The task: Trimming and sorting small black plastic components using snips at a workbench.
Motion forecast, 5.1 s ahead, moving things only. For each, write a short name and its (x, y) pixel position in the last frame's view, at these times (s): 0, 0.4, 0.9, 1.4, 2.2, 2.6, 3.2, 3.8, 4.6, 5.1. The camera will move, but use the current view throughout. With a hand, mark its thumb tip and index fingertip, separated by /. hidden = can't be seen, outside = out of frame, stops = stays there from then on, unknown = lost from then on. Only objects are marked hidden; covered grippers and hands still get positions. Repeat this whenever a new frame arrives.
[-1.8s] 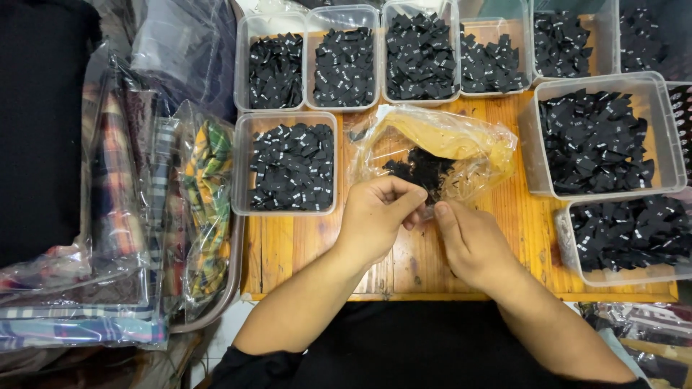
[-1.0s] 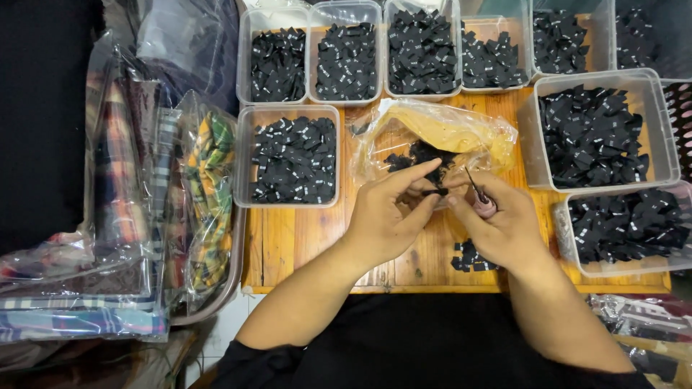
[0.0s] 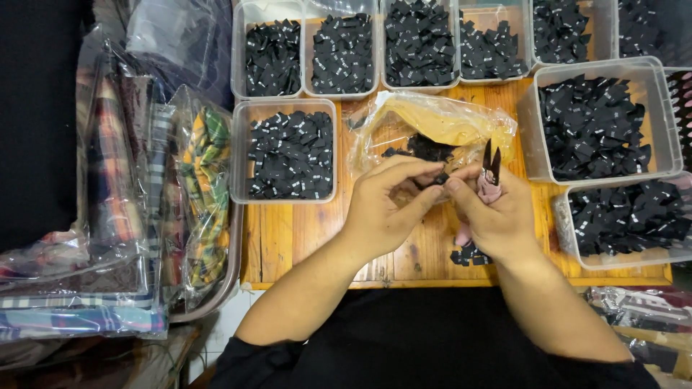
pink-handled thread snips: (489, 184) (470, 184) (444, 192) (442, 190) (436, 190) (433, 191) (486, 181) (517, 214) (522, 215) (495, 219)
small black tag with white print: (441, 178) (429, 176) (434, 180) (433, 180) (429, 181) (428, 183) (413, 176) (352, 136) hidden hidden
left hand: (438, 188)/(440, 163) (423, 175)/(427, 166) (430, 179)/(433, 177) (430, 181)/(432, 179) (428, 183)/(434, 179) (424, 182)/(428, 179) (400, 168)/(417, 165) (347, 145)/(352, 131) (397, 52)/(403, 39) (473, 185)/(478, 181)
right hand: (453, 184)/(449, 180) (462, 188)/(447, 195) (451, 196)/(443, 203) (450, 193)/(445, 211) (445, 193)/(445, 214) (443, 186)/(445, 216) (495, 181)/(485, 221) (495, 215)/(497, 221) (508, 221)/(506, 223) (486, 232)/(488, 216)

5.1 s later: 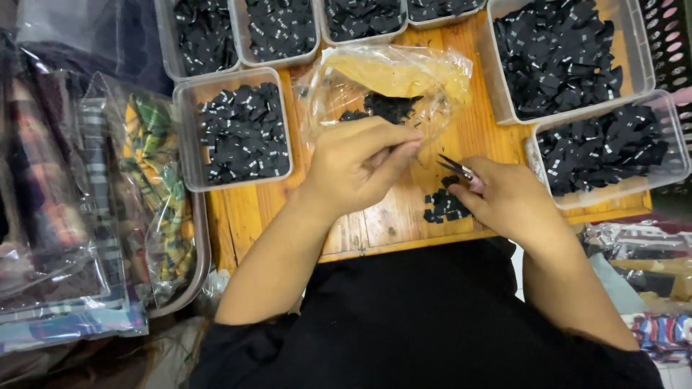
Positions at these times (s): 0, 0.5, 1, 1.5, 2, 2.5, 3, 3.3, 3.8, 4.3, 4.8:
pink-handled thread snips: (466, 174) (493, 164) (481, 146) (454, 147) (429, 145) (425, 142) (422, 136) (423, 136) (421, 140) (420, 137) (423, 131)
small black tag with white print: (450, 183) (448, 173) (428, 144) (414, 135) (405, 124) stops
left hand: (416, 143)/(421, 137) (408, 138)/(405, 125) (422, 153)/(425, 129) (411, 140)/(415, 124) (401, 127)/(404, 118) stops
right hand: (458, 189)/(459, 172) (448, 173)/(451, 162) (430, 152)/(435, 144) (447, 147)/(426, 156) (437, 147)/(428, 169) (432, 149)/(427, 166) (429, 145)/(428, 163) (430, 142)/(428, 162) (429, 145)/(424, 166) (426, 144)/(424, 162) (430, 137)/(432, 165)

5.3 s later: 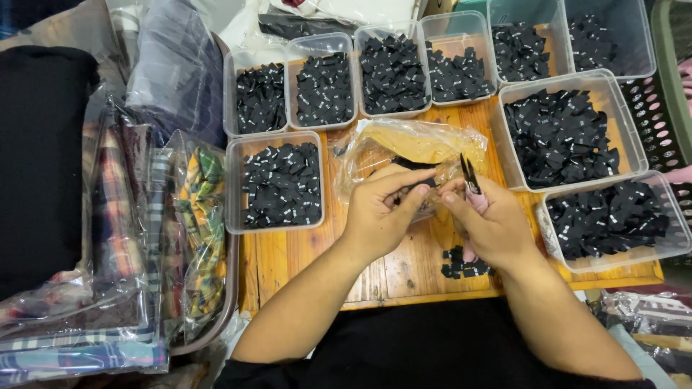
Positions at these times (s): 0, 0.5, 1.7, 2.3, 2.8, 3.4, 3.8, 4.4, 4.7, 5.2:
pink-handled thread snips: (475, 191) (486, 183) (483, 201) (479, 202) (460, 204) (434, 196) (431, 195) (428, 194) stops
small black tag with white print: (434, 190) (439, 184) (432, 198) (434, 198) (422, 183) stops
left hand: (426, 185)/(432, 168) (407, 173)/(408, 178) (425, 204)/(427, 196) (432, 204)/(433, 194) (417, 186)/(420, 175) (418, 189)/(421, 182) stops
right hand: (450, 196)/(440, 194) (454, 184)/(451, 181) (447, 200)/(446, 190) (442, 201)/(442, 194) (462, 210)/(440, 211) (441, 206)/(436, 213) (440, 204)/(438, 220) (435, 202)/(438, 221) (435, 201)/(437, 220) (433, 196)/(437, 219)

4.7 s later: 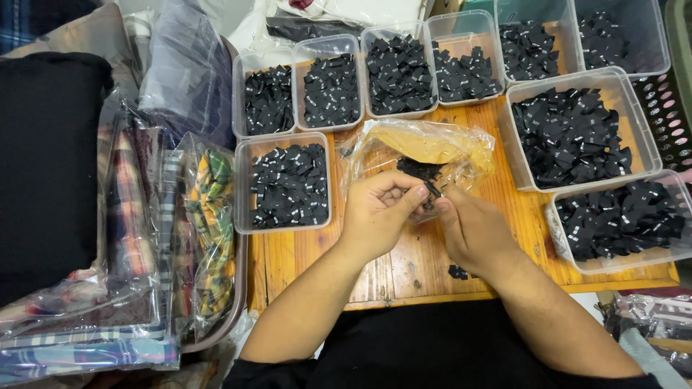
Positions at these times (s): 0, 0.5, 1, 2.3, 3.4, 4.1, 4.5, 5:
pink-handled thread snips: (436, 192) (433, 191) (465, 187) (641, 221) (487, 229) (507, 215) (511, 210) (491, 206)
small black tag with white print: hidden hidden hidden hidden hidden (474, 210) (465, 212) (445, 193)
left hand: (424, 186)/(428, 182) (422, 184)/(426, 183) (420, 182)/(427, 168) (423, 174)/(426, 173) (406, 163)/(406, 162) (470, 228)/(470, 204) (460, 221)/(459, 189) (443, 198)/(446, 188)
right hand: (443, 200)/(444, 219) (440, 195)/(445, 218) (451, 188)/(443, 183) (609, 215)/(613, 226) (483, 241)/(489, 233) (475, 211)/(476, 208) (475, 210)/(476, 204) (475, 204)/(461, 204)

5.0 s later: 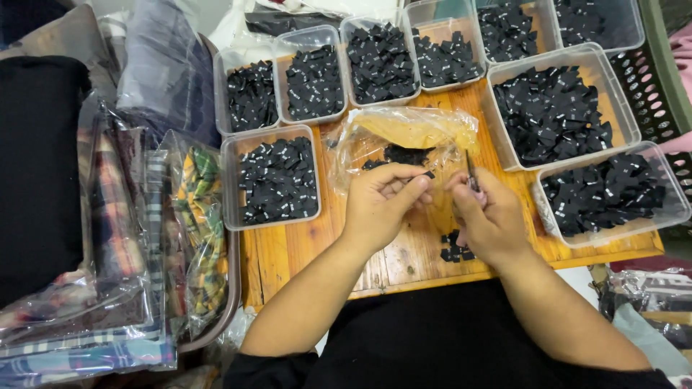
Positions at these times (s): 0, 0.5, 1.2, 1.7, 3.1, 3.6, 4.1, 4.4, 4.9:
pink-handled thread snips: (474, 186) (437, 185) (431, 183) (441, 177) (431, 181) (427, 180) (424, 179) (425, 178) (457, 174)
small black tag with white print: (428, 175) (427, 174) (422, 175) (422, 172) (415, 173) (414, 173) (412, 171) (414, 171) (420, 171)
left hand: (426, 180)/(429, 170) (423, 177)/(425, 169) (419, 176)/(421, 170) (415, 171)/(418, 165) (411, 174)/(395, 151) (409, 175)/(388, 151) (408, 173)/(387, 155) (408, 173)/(387, 156) (412, 175)/(396, 154)
right hand: (458, 184)/(445, 186) (445, 190)/(438, 207) (440, 189)/(436, 209) (452, 178)/(446, 209) (441, 189)/(439, 206) (434, 187)/(436, 208) (431, 187)/(434, 206) (431, 187)/(435, 205) (439, 176)/(433, 181)

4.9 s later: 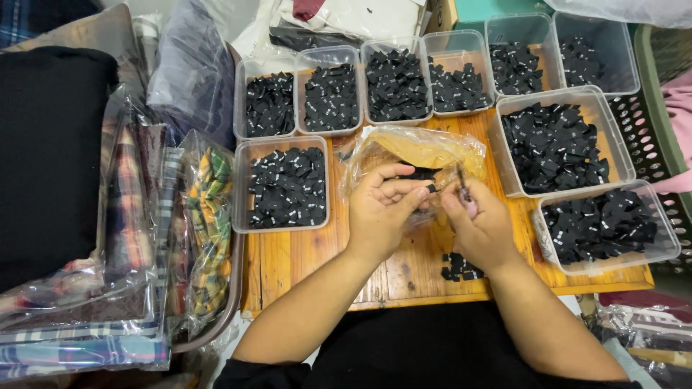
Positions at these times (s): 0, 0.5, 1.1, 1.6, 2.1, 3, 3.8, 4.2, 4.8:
pink-handled thread snips: (466, 194) (498, 200) (540, 217) (502, 208) (510, 216) (465, 231) (462, 243) (504, 217) (499, 204)
small black tag with white print: (431, 188) (452, 201) (491, 207) (447, 189) hidden hidden hidden hidden hidden
small black tag with white print: hidden hidden hidden hidden hidden hidden hidden (462, 220) (455, 203)
left hand: (424, 191)/(410, 170) (435, 193)/(432, 176) (451, 204)/(451, 184) (445, 191)/(441, 189) (383, 107)/(382, 110) (408, 154)/(411, 149) (432, 172)/(426, 174) (450, 199)/(459, 195) (452, 202)/(452, 189)
right hand: (449, 194)/(442, 199) (467, 202)/(466, 201) (512, 211)/(513, 205) (476, 208)/(477, 189) (485, 216)/(485, 199) (464, 243)/(464, 238) (460, 257)/(464, 249) (467, 222)/(470, 214) (461, 205)/(464, 192)

